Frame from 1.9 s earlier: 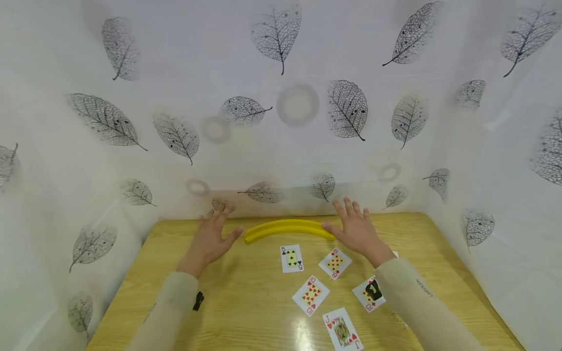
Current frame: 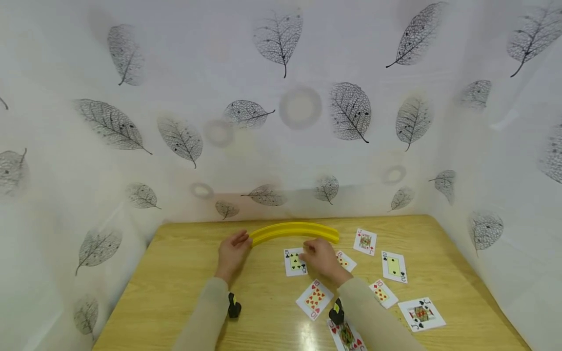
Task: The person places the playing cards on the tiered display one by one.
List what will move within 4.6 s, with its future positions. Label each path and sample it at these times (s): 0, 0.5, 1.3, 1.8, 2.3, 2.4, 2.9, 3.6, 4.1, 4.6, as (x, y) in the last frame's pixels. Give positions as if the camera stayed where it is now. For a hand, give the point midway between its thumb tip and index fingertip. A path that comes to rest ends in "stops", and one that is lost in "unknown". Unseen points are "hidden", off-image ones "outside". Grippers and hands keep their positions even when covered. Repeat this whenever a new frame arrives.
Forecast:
black ten playing card: (295, 261) (295, 262) (295, 261) (295, 260) (297, 258) (297, 257) (296, 253) (286, 242) (277, 236) (267, 230)
right hand: (302, 250) (298, 254) (298, 255) (297, 253) (300, 251) (300, 251) (299, 245) (288, 236) (280, 230) (274, 223)

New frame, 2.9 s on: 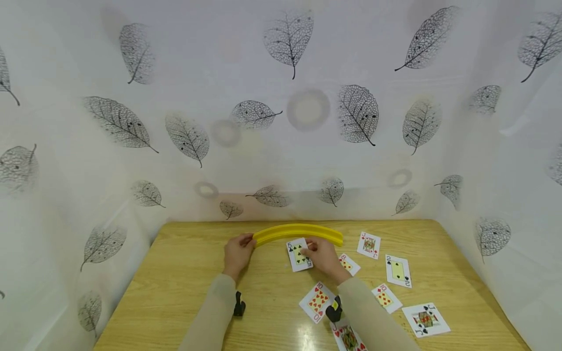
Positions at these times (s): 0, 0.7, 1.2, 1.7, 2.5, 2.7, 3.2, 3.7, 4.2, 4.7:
black ten playing card: (299, 254) (290, 243) (281, 238) (272, 231) (266, 222) stops
right hand: (302, 246) (292, 237) (285, 231) (278, 224) (274, 215) (272, 214) (270, 215) stops

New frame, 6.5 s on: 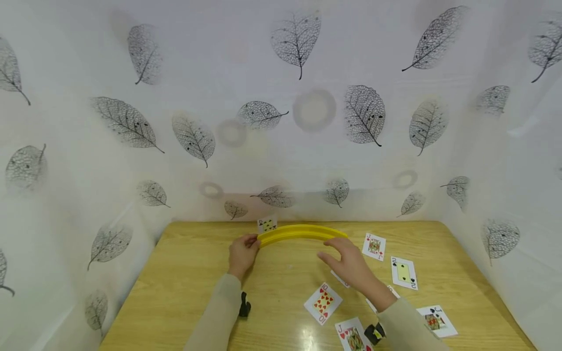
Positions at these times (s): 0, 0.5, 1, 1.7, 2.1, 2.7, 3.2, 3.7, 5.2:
right hand: (320, 249) (333, 282) (332, 305) (330, 305) (332, 307) (329, 305) stops

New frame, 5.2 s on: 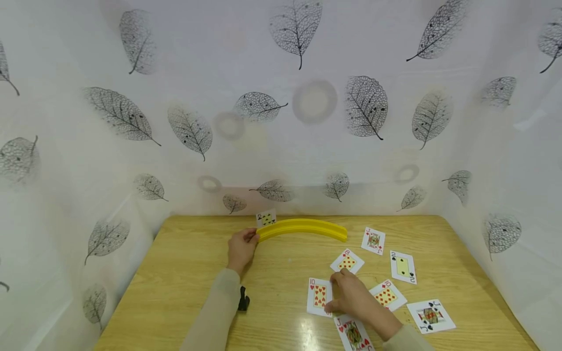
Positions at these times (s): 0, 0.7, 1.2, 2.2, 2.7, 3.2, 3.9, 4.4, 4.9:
ten of hearts playing card: (320, 296) (319, 296) (318, 296) (313, 281) (307, 265) (303, 250) (288, 233) (278, 227) (275, 226)
right hand: (327, 297) (326, 296) (326, 292) (319, 275) (315, 265) (310, 249) (293, 233) (284, 224) (280, 223)

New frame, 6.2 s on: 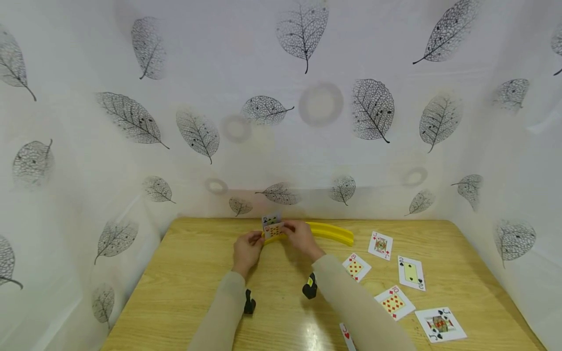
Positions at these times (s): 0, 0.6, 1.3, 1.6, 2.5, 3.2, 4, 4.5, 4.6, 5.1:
right hand: (280, 227) (279, 228) (287, 226) (292, 228) (325, 236) (359, 253) (362, 270) stops

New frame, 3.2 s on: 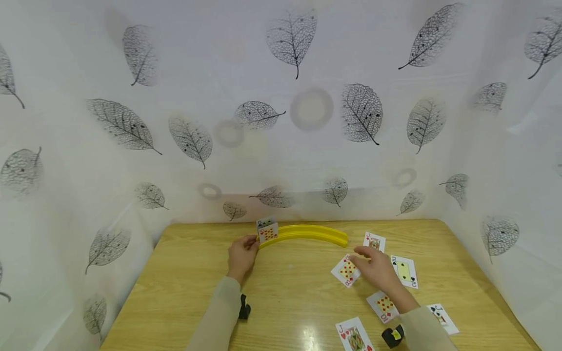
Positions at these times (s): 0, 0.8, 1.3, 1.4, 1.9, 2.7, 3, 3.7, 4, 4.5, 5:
right hand: (353, 253) (356, 271) (357, 272) (357, 273) (357, 272) (356, 274) (357, 275) (356, 275) (356, 274) (356, 273) (356, 268)

